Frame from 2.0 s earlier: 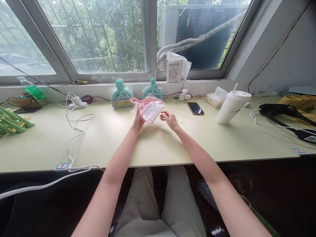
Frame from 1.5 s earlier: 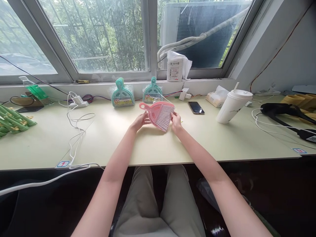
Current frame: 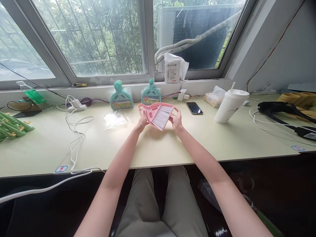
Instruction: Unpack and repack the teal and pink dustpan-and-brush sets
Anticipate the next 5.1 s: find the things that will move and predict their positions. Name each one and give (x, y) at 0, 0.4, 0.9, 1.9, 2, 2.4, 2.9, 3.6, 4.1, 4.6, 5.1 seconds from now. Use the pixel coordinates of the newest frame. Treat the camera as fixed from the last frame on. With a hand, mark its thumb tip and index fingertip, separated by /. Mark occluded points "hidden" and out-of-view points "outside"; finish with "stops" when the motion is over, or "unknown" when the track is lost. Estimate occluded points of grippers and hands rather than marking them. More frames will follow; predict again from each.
pink dustpan: (157, 114) (156, 121) (159, 127) (157, 125) (157, 126) (155, 126) (152, 120) (153, 128) (153, 128) (167, 135) (169, 134)
pink brush with white bristles: (159, 116) (156, 123) (160, 125) (162, 121) (162, 121) (161, 121) (178, 117) (177, 125) (176, 123) (168, 132) (170, 133)
left hand: (145, 110)/(143, 107) (150, 112)/(153, 114) (156, 113)/(160, 117) (156, 114)/(156, 109) (156, 115)/(156, 109) (154, 116)/(156, 108) (142, 114)/(143, 116) (144, 115)/(143, 121) (145, 120)/(143, 122) (155, 124)/(157, 126) (152, 124)/(155, 119)
right hand: (170, 113)/(174, 108) (166, 112)/(166, 112) (164, 114)/(162, 118) (160, 115)/(163, 114) (160, 115)/(163, 114) (158, 116)/(161, 113) (176, 112)/(178, 112) (174, 119)/(178, 118) (172, 117)/(175, 116) (163, 125)/(165, 123) (162, 127)/(164, 127)

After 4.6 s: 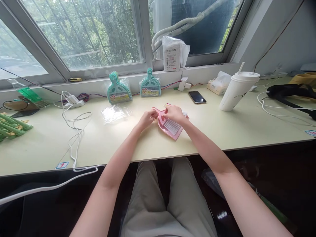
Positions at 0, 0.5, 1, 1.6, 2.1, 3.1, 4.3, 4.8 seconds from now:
pink dustpan: (168, 126) (170, 125) (168, 126) (168, 124) (169, 124) (160, 112) (145, 108) (159, 104)
pink brush with white bristles: (170, 124) (171, 124) (169, 124) (170, 123) (170, 123) (160, 114) (145, 109) (157, 105)
colorful paper label: (168, 105) (168, 105) (168, 105) (168, 105) (168, 105) hidden (168, 111) (158, 112)
left hand: (155, 115)/(157, 117) (152, 116)/(155, 110) (152, 116)/(156, 117) (150, 117)/(156, 118) (150, 117)/(155, 118) (154, 113)/(157, 109) (137, 105)/(137, 104) (150, 104)/(152, 100)
right hand: (163, 116)/(165, 114) (162, 119)/(165, 119) (161, 118)/(163, 119) (162, 118)/(163, 119) (162, 119)/(164, 119) (167, 102)/(165, 104) (166, 110)/(165, 108) (154, 110)/(153, 100)

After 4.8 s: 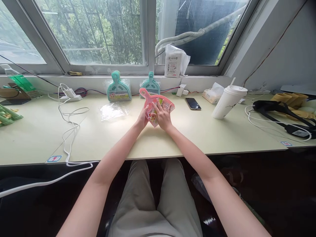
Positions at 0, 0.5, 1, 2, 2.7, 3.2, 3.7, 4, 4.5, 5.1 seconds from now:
pink dustpan: (158, 106) (156, 106) (154, 105) (155, 110) (153, 114) (155, 113) (150, 114) (155, 110) (157, 101) (152, 104)
pink brush with white bristles: (156, 107) (155, 107) (154, 105) (156, 110) (153, 114) (156, 113) (150, 114) (156, 110) (157, 102) (152, 104)
colorful paper label: (157, 113) (159, 113) (160, 110) (161, 112) (159, 116) (160, 114) (156, 115) (160, 112) (162, 106) (157, 108)
clear plastic bag: (114, 112) (114, 112) (114, 112) (122, 108) (128, 109) (133, 109) (132, 108) (136, 102) (126, 89) (127, 93)
left hand: (150, 105)/(152, 102) (155, 111)/(152, 102) (154, 112)/(151, 101) (132, 114)/(134, 114) (132, 112)/(131, 113) (132, 109)/(132, 110) (138, 107)/(139, 107) (141, 106)/(143, 105) (128, 99)/(114, 93) (125, 101)/(125, 97)

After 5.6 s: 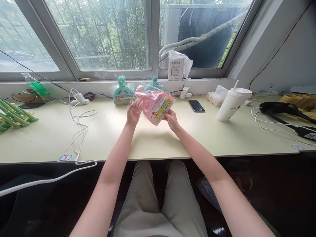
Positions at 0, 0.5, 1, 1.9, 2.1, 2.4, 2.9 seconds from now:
pink dustpan: (157, 106) (160, 105) (160, 105) (164, 106) (162, 106) (161, 103) (161, 103)
colorful paper label: (162, 110) (163, 109) (164, 110) (168, 112) (167, 112) stops
clear plastic bag: (144, 96) (156, 97) (158, 100) (163, 105) stops
left hand: (134, 102)/(137, 97) (149, 107)/(150, 101) (154, 110)/(155, 105) (163, 112)/(164, 110) (162, 111)/(162, 108) stops
right hand: (162, 110)/(162, 110) (163, 109)/(164, 109) (163, 110)/(164, 109) (169, 111)/(168, 111) (167, 111)/(167, 110) stops

